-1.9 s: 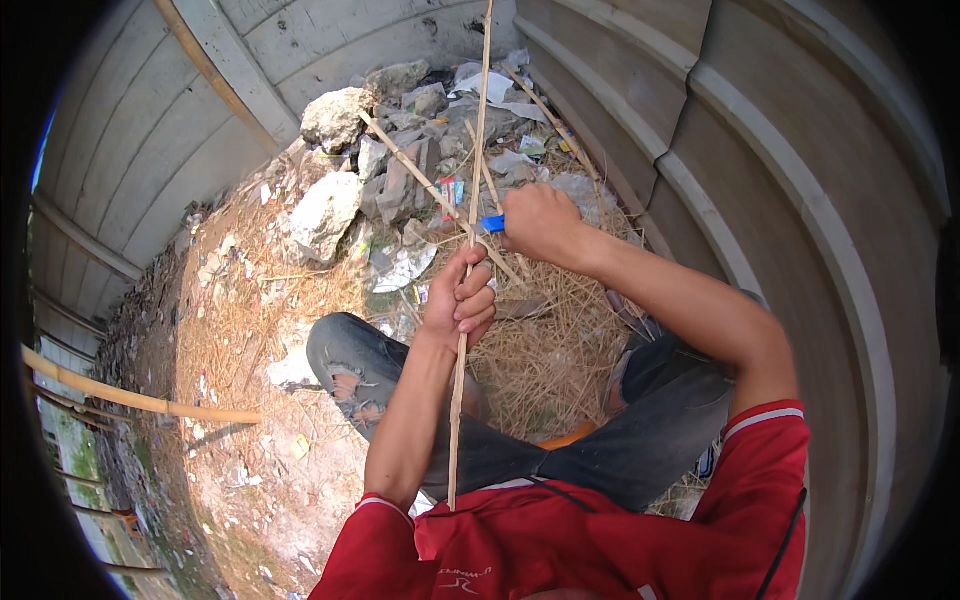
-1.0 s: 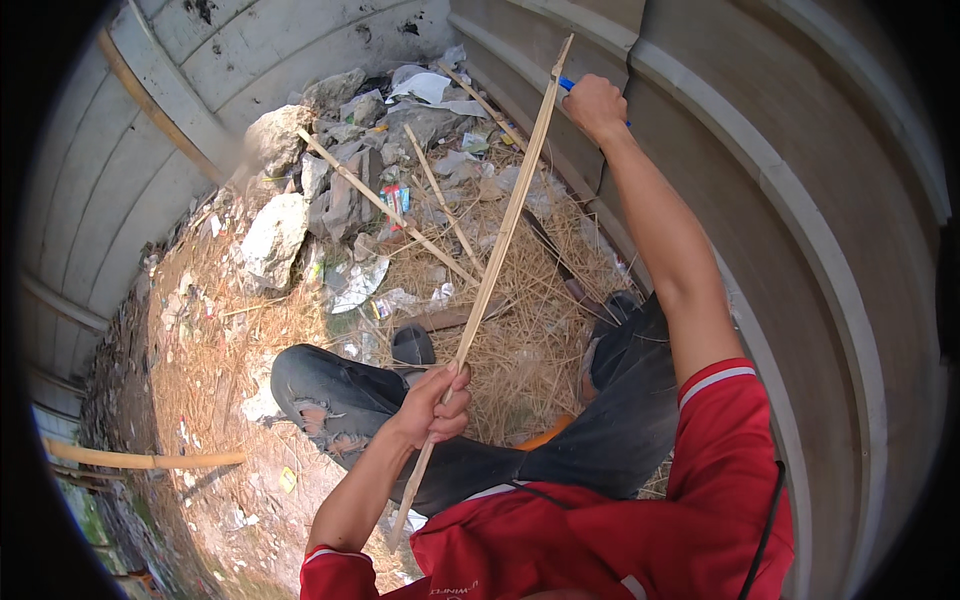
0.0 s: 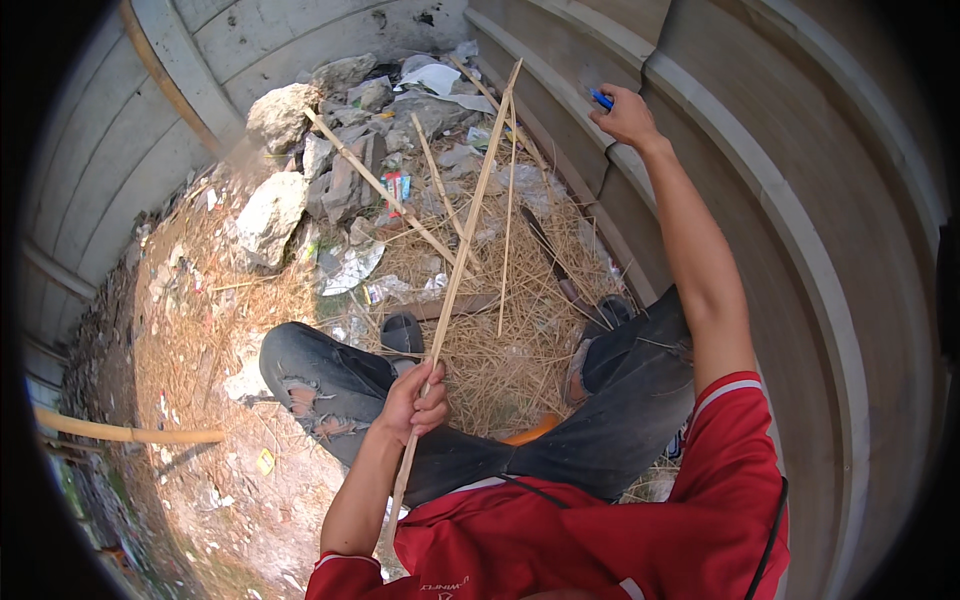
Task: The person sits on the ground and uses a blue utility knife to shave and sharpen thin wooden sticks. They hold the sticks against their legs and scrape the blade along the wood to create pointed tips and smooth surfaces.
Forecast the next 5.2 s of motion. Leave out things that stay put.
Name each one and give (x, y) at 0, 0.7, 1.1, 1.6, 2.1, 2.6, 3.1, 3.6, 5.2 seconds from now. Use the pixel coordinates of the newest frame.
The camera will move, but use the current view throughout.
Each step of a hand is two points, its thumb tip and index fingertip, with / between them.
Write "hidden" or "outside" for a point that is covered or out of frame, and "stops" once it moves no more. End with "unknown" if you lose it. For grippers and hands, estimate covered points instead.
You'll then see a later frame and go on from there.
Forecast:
long flat bamboo stick: (454, 285) (496, 280) (497, 283) (509, 283) (452, 282) (439, 273) (490, 300) (503, 285) (330, 192)
blue utility knife: (606, 102) (593, 95) (596, 80) (595, 85) (623, 96) (469, 228) (580, 106) (590, 103) (582, 78)
left hand: (427, 358)/(431, 382) (446, 377)/(444, 403) (447, 379)/(444, 408) (447, 396)/(441, 422) (431, 371)/(439, 401) (429, 321)/(441, 351) (463, 377)/(465, 403) (456, 397)/(459, 425) (336, 202)/(367, 229)
right hand: (591, 120)/(597, 101) (573, 99)/(574, 99) (573, 80)/(578, 78) (577, 92)/(579, 95) (606, 101)/(622, 112) (485, 236)/(496, 230) (579, 119)/(586, 115) (583, 124)/(594, 124) (538, 90)/(553, 99)

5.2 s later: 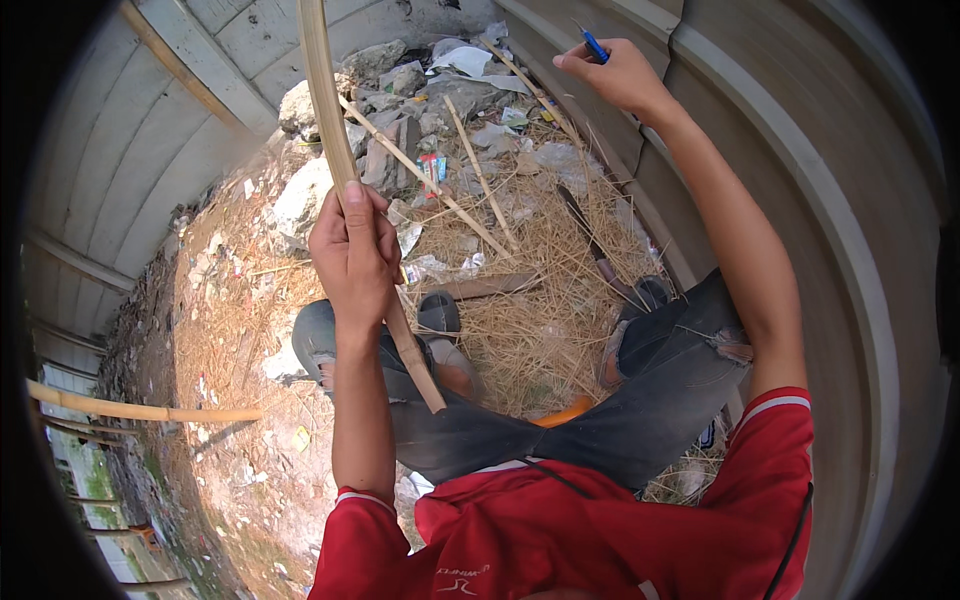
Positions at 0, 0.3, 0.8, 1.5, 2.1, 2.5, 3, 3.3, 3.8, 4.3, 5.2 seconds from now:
long flat bamboo stick: (345, 177) (293, 144) (455, 263) (460, 264) (460, 280) (499, 314) (490, 303) (493, 303) (459, 281) (484, 304) (497, 307)
blue utility knife: (598, 51) (493, 166) (543, 142) (481, 269) (479, 205) (585, 100) (586, 87) (580, 94) (493, 219) (516, 170) (615, 82)
left hand: (351, 186)/(384, 210) (383, 149)/(416, 146) (431, 296)/(427, 280) (458, 278)/(476, 292) (468, 282)/(468, 288) (491, 351)/(494, 350) (480, 350)/(486, 361) (492, 337)/(496, 352) (462, 272)/(474, 295) (491, 285)/(496, 307) (493, 347)/(499, 367)
right hand: (554, 65)/(572, 74) (459, 204)/(470, 183) (538, 169)/(535, 151) (482, 279)/(504, 264) (494, 204)/(496, 200) (585, 111)/(592, 105) (576, 105)/(593, 114) (568, 114)/(586, 119) (511, 234)/(519, 223) (530, 185)/(533, 179) (572, 66)/(581, 83)

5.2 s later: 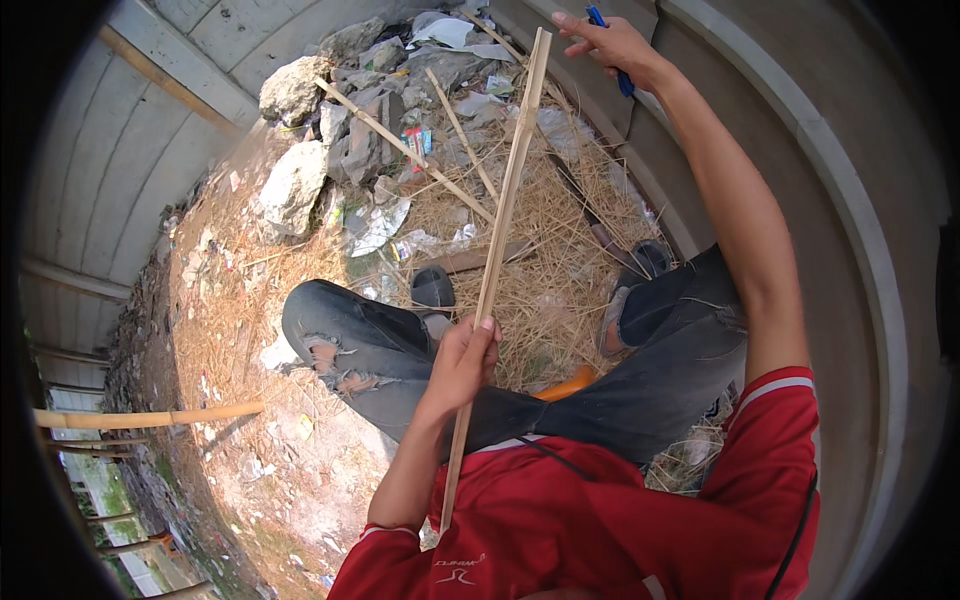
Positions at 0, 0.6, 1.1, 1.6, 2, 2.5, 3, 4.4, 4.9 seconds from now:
long flat bamboo stick: (490, 277) (462, 295) (465, 301) (455, 298) (462, 302) (455, 306) (464, 311) (508, 329) (457, 293)
blue utility knife: (607, 40) (535, 81) (492, 159) (570, 62) (487, 161) (555, 78) (491, 158) (598, 43) (484, 168)
left hand: (488, 320)/(496, 340) (468, 217)/(492, 231) (476, 216)/(489, 236) (465, 237)/(480, 258) (474, 237)/(485, 257) (459, 251)/(474, 269) (476, 248)/(489, 269) (513, 284)/(528, 291) (448, 234)/(478, 241)
right hand: (560, 25)/(571, 43) (513, 117)/(527, 114) (510, 158)/(510, 152) (584, 89)/(588, 81) (506, 154)/(510, 153) (571, 104)/(573, 94) (514, 136)/(516, 138) (600, 61)/(603, 57) (506, 168)/(508, 164)

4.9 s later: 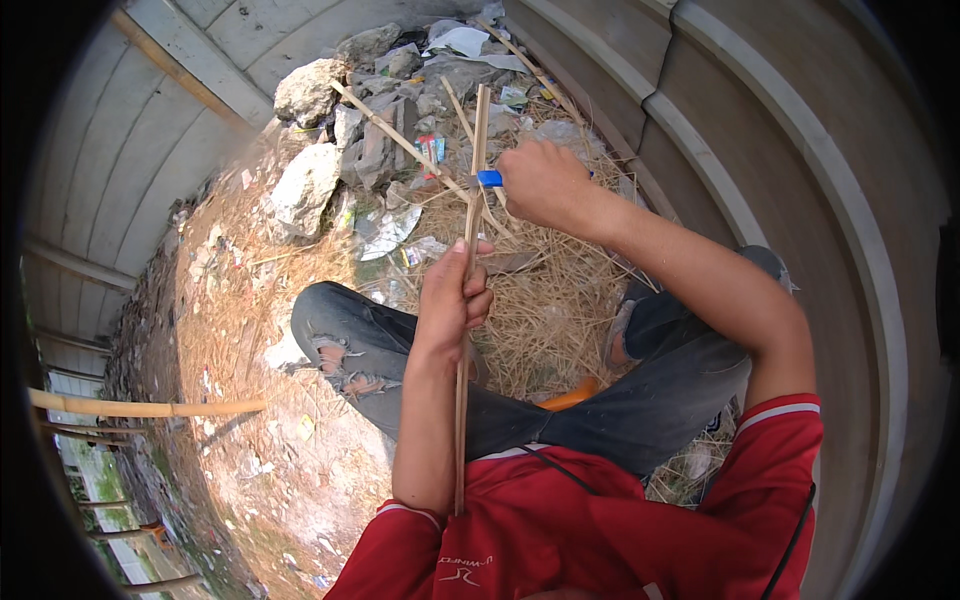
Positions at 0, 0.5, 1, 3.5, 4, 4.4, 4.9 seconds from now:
long flat bamboo stick: (466, 300) (542, 337) (476, 311) (446, 306) (458, 301) (466, 304) (489, 299)
blue utility knife: (497, 178) (616, 70) (508, 188) hidden hidden hidden (545, 188)
left hand: (460, 242)/(488, 250) (535, 307)/(559, 321) (461, 260)/(495, 275) (435, 263)/(448, 283) (437, 256)/(464, 283) (444, 255)/(479, 282) (482, 248)/(499, 229)
right hand: (518, 179)/(520, 175) (619, 80)/(620, 79) (532, 189)/(535, 185) unknown

